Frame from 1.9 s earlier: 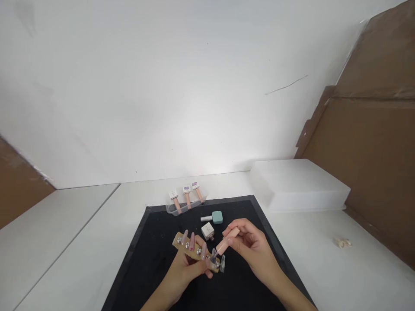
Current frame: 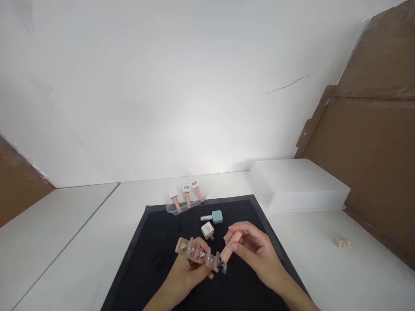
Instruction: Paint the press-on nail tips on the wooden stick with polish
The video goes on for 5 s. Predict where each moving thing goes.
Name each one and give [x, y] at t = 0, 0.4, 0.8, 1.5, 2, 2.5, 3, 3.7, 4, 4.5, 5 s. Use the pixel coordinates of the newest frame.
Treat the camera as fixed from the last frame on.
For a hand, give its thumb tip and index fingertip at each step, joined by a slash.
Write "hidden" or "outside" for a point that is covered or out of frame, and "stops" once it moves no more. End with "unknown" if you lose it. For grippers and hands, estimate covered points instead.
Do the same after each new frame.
peach nail polish brush cap: [230, 247] [228, 250] [230, 244] [232, 241] [232, 239] [230, 249] [234, 235] [230, 242] [231, 243] [229, 243] [231, 236]
left hand: [216, 261]/[209, 259] [219, 267]/[212, 263] [217, 267]/[211, 265] [216, 270]/[210, 265] [215, 269]/[211, 265] [219, 268]/[211, 265] [216, 263]/[207, 260] [214, 261]/[208, 255] stops
right hand: [232, 242]/[229, 233] [228, 248]/[222, 238] [230, 238]/[226, 230] [234, 234]/[232, 225] [232, 232]/[230, 225] [230, 243]/[227, 233] [238, 228]/[238, 221] [234, 236]/[234, 230] [234, 237]/[235, 232] [232, 237]/[231, 234] [234, 230]/[235, 227]

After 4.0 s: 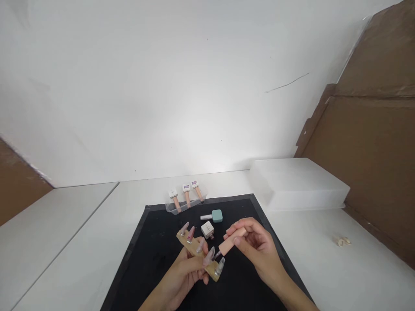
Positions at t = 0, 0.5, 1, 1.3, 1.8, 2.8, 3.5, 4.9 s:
wooden stick with press-on nail tips: [199, 255] [199, 254] [199, 256] [197, 254] [191, 246] [181, 237] [183, 238] [196, 252]
peach nail polish brush cap: [231, 242] [229, 242] [231, 234] [231, 232] [225, 228] [223, 246] [220, 245] [229, 238]
left hand: [211, 259]/[206, 254] [212, 259]/[206, 254] [211, 259]/[206, 255] [208, 257]/[204, 252] [204, 250]/[201, 245] [192, 239]/[189, 223] [193, 240]/[191, 226] [203, 249]/[203, 246]
right hand: [235, 235]/[235, 230] [232, 236]/[231, 232] [234, 228]/[235, 225] [232, 222]/[233, 221] [226, 231]/[233, 233] [221, 243]/[238, 252] [219, 241]/[233, 254] [231, 236]/[233, 232]

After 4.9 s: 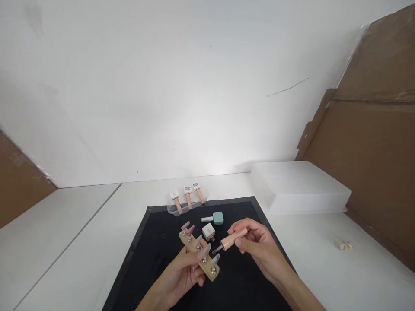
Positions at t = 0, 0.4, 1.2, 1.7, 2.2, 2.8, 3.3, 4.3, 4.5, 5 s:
wooden stick with press-on nail tips: [199, 253] [203, 254] [202, 255] [201, 256] [202, 256] [202, 256] [202, 256] [201, 258] [203, 259] [203, 261]
peach nail polish brush cap: [231, 239] [228, 245] [230, 241] [232, 238] [230, 241] [232, 238] [231, 240] [233, 252] [231, 252] [234, 248]
left hand: [206, 250]/[206, 247] [210, 253]/[211, 248] [209, 255]/[210, 250] [208, 255]/[208, 252] [210, 256]/[209, 252] [209, 255]/[209, 252] [208, 256]/[209, 252] [215, 263]/[212, 260] stops
right hand: [234, 238]/[235, 234] [230, 248]/[232, 240] [233, 240]/[236, 237] [236, 238]/[239, 235] [233, 242]/[236, 238] [235, 239]/[237, 235] [234, 240]/[237, 238] [240, 245]/[241, 248] [238, 247]/[240, 251] [240, 239]/[242, 243]

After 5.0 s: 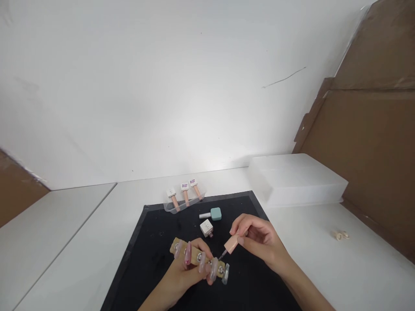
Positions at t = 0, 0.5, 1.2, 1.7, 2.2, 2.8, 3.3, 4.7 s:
peach nail polish brush cap: [231, 244] [231, 243] [228, 252] [227, 249] [229, 241] [226, 252] [229, 244] [232, 237]
right hand: [237, 234]/[239, 238] [236, 234]/[239, 241] [233, 246]/[231, 249] [234, 245]/[231, 248] [233, 231]/[234, 238] [233, 247]/[231, 252] [234, 239]/[230, 243] [233, 229]/[233, 234]

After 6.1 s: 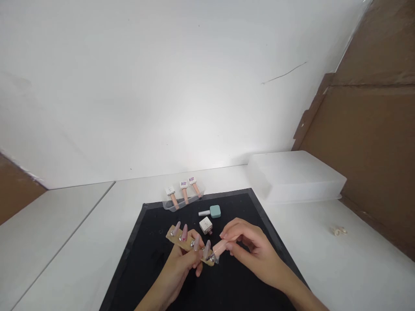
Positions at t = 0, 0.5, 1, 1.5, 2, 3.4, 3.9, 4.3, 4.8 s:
wooden stick with press-on nail tips: [191, 246] [191, 248] [192, 250] [192, 250] [194, 250] [196, 253] stops
peach nail polish brush cap: [221, 247] [224, 240] [226, 232] [225, 234] [221, 247] [219, 244] [224, 238] [218, 243] [217, 243]
left hand: [207, 247]/[201, 249] [207, 250]/[202, 250] [209, 257]/[202, 254] [208, 256]/[202, 254] [208, 256]/[203, 253] [203, 256]/[201, 250] stops
right hand: [229, 240]/[224, 245] [232, 235]/[229, 238] [232, 228]/[229, 229] [232, 229]/[230, 234] [229, 241]/[226, 249] [229, 244]/[229, 249] [228, 240]/[226, 234] [227, 242]/[223, 246] [226, 242]/[223, 246]

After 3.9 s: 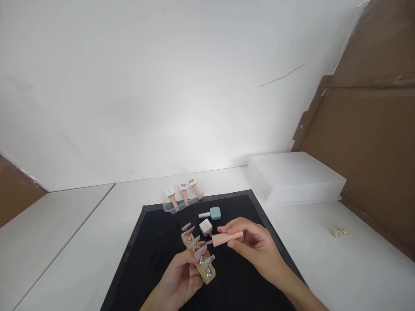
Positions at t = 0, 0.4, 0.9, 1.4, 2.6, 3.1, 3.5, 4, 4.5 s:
wooden stick with press-on nail tips: [198, 256] [199, 256] [199, 256] [198, 258] [196, 257] [197, 257] [197, 257] [196, 258] [187, 250]
peach nail polish brush cap: [225, 238] [219, 244] [219, 244] [221, 240] [225, 240] [223, 249] [226, 248] [228, 236] [224, 221]
left hand: [202, 257]/[202, 252] [202, 259]/[203, 250] [203, 260]/[203, 250] [200, 262]/[202, 251] [205, 262]/[202, 256] [209, 259]/[204, 257] [209, 263]/[206, 259] [209, 260]/[204, 259] [200, 246]/[201, 241]
right hand: [229, 241]/[228, 235] [228, 243]/[225, 247] [228, 243]/[225, 247] [231, 238]/[230, 241] [235, 236]/[234, 244] [234, 243]/[232, 258] [236, 242]/[237, 255] [237, 232]/[238, 246] [231, 225]/[222, 224]

